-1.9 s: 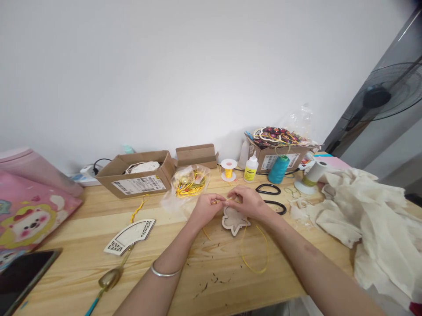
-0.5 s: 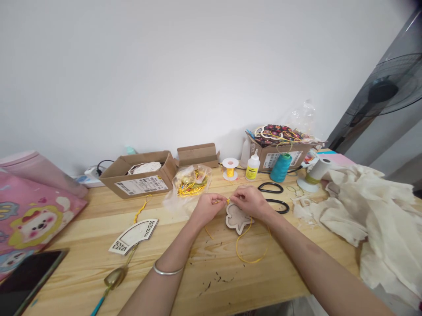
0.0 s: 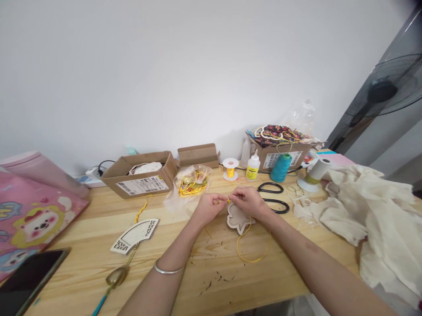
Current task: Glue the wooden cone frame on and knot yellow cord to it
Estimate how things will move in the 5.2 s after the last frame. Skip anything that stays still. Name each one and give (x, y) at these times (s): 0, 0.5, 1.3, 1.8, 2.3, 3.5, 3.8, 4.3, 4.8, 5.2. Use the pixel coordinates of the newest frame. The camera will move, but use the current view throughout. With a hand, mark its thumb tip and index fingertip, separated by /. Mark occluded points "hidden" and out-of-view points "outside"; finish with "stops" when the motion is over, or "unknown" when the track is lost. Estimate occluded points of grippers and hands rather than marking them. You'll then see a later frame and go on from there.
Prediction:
left hand: (228, 202)/(228, 201) (230, 201)/(228, 203) (230, 202)/(228, 201) (228, 200)/(229, 201) (227, 199)/(228, 201) (226, 198)/(229, 200) (227, 199)/(228, 201) (224, 198)/(225, 197) (221, 198)/(222, 191) (225, 200)/(225, 193)
right hand: (231, 196)/(231, 201) (230, 195)/(231, 200) (231, 194)/(232, 199) (231, 195)/(232, 199) (232, 195)/(236, 203) (228, 200)/(224, 194) (229, 200)/(227, 199) (228, 201)/(227, 202) (228, 200)/(225, 203) (226, 199)/(225, 199)

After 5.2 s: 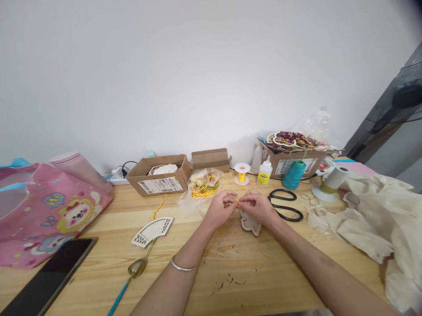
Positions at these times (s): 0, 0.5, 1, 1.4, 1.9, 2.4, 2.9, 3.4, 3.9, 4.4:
length of yellow cord: (258, 235) (262, 211) (241, 202) (239, 199) (259, 231) (259, 226) (261, 227) (262, 226) stops
left hand: (237, 203)/(238, 196) (236, 203)/(235, 195) (233, 203)/(237, 194) (238, 203)/(238, 198) (241, 205)/(240, 203) (240, 205)/(239, 203) (239, 204)/(240, 203) (237, 202)/(241, 203) (239, 203)/(242, 205) (239, 200)/(241, 200)
right hand: (239, 202)/(237, 202) (324, 240)/(313, 236) (237, 205)/(240, 203) (240, 201)/(240, 204) (242, 201)/(242, 208) (249, 197)/(247, 201) (252, 196)/(253, 201) (253, 196)/(253, 202) (253, 194)/(253, 201) (255, 191)/(254, 197)

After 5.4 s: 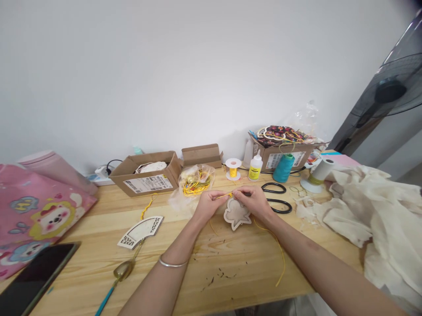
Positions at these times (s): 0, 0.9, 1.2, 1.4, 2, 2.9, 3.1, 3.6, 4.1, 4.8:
wooden ice-cream cone frame: (237, 213) (239, 216) (240, 218) (239, 216) (234, 219) (235, 219) stops
length of yellow cord: (255, 220) (257, 224) (257, 225) (257, 224) (256, 225) (258, 225) (257, 225) (257, 226) (257, 225) (258, 209)
right hand: (234, 192)/(233, 198) (234, 194)/(237, 201) (235, 195)/(237, 202) (235, 194)/(239, 202) (233, 194)/(232, 200) (231, 196)/(230, 197) (232, 194)/(232, 198) (230, 201)/(233, 207) (233, 192)/(237, 202) (248, 177)/(245, 185)

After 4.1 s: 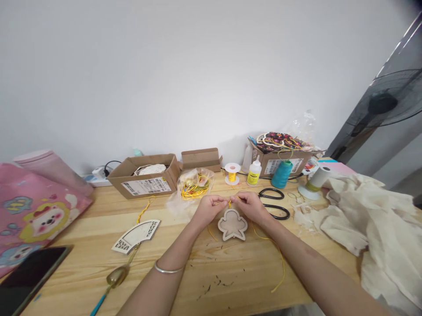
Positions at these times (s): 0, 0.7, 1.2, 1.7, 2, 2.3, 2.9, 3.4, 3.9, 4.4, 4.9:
length of yellow cord: (255, 231) (256, 215) (264, 236) (263, 229) (263, 229) (263, 230) (263, 230) (263, 231) (261, 226) (252, 214) (258, 230)
right hand: (232, 197)/(236, 207) (247, 182)/(244, 190) (229, 204)/(230, 205) (232, 205)/(231, 207) (233, 203)/(232, 205) (233, 202)/(232, 204) (233, 202)/(233, 204) (233, 201)/(233, 204) (233, 197)/(234, 199) (246, 187)/(243, 186) (230, 200)/(227, 197)

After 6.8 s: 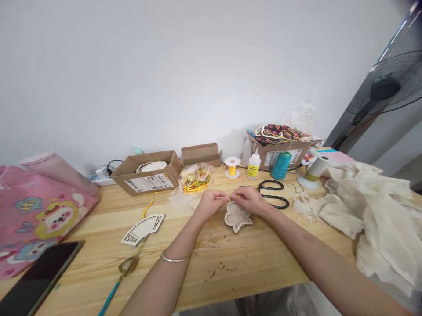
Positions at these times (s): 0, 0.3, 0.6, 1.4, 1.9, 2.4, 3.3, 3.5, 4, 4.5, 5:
right hand: (233, 195)/(233, 202) (234, 193)/(237, 202) (233, 189)/(236, 197) (233, 193)/(234, 197) (233, 193)/(233, 197) (233, 193)/(234, 197) (235, 188)/(231, 193) (235, 189)/(231, 194) (236, 188)/(232, 193) (232, 195)/(224, 191) (231, 198)/(227, 193)

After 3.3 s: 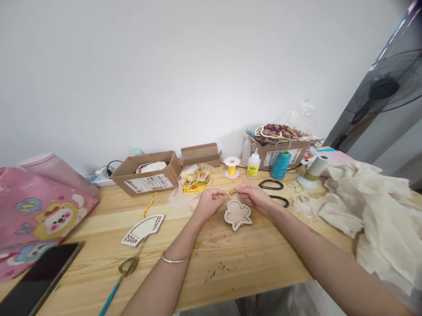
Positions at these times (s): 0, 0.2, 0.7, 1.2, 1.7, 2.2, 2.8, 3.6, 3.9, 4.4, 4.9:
length of yellow cord: (229, 196) (229, 196) (230, 194) (229, 193) (228, 195) (229, 197) (227, 195) (226, 194) (226, 193) (229, 195) (242, 194)
right hand: (235, 188)/(231, 193) (235, 189)/(231, 194) (236, 188)/(232, 193) (231, 195)/(224, 191) (230, 198)/(227, 193) (231, 198)/(229, 197) (229, 196)/(229, 197) (230, 195)/(226, 194) (229, 195)/(225, 193) (230, 197)/(231, 198) (265, 193)/(265, 198)

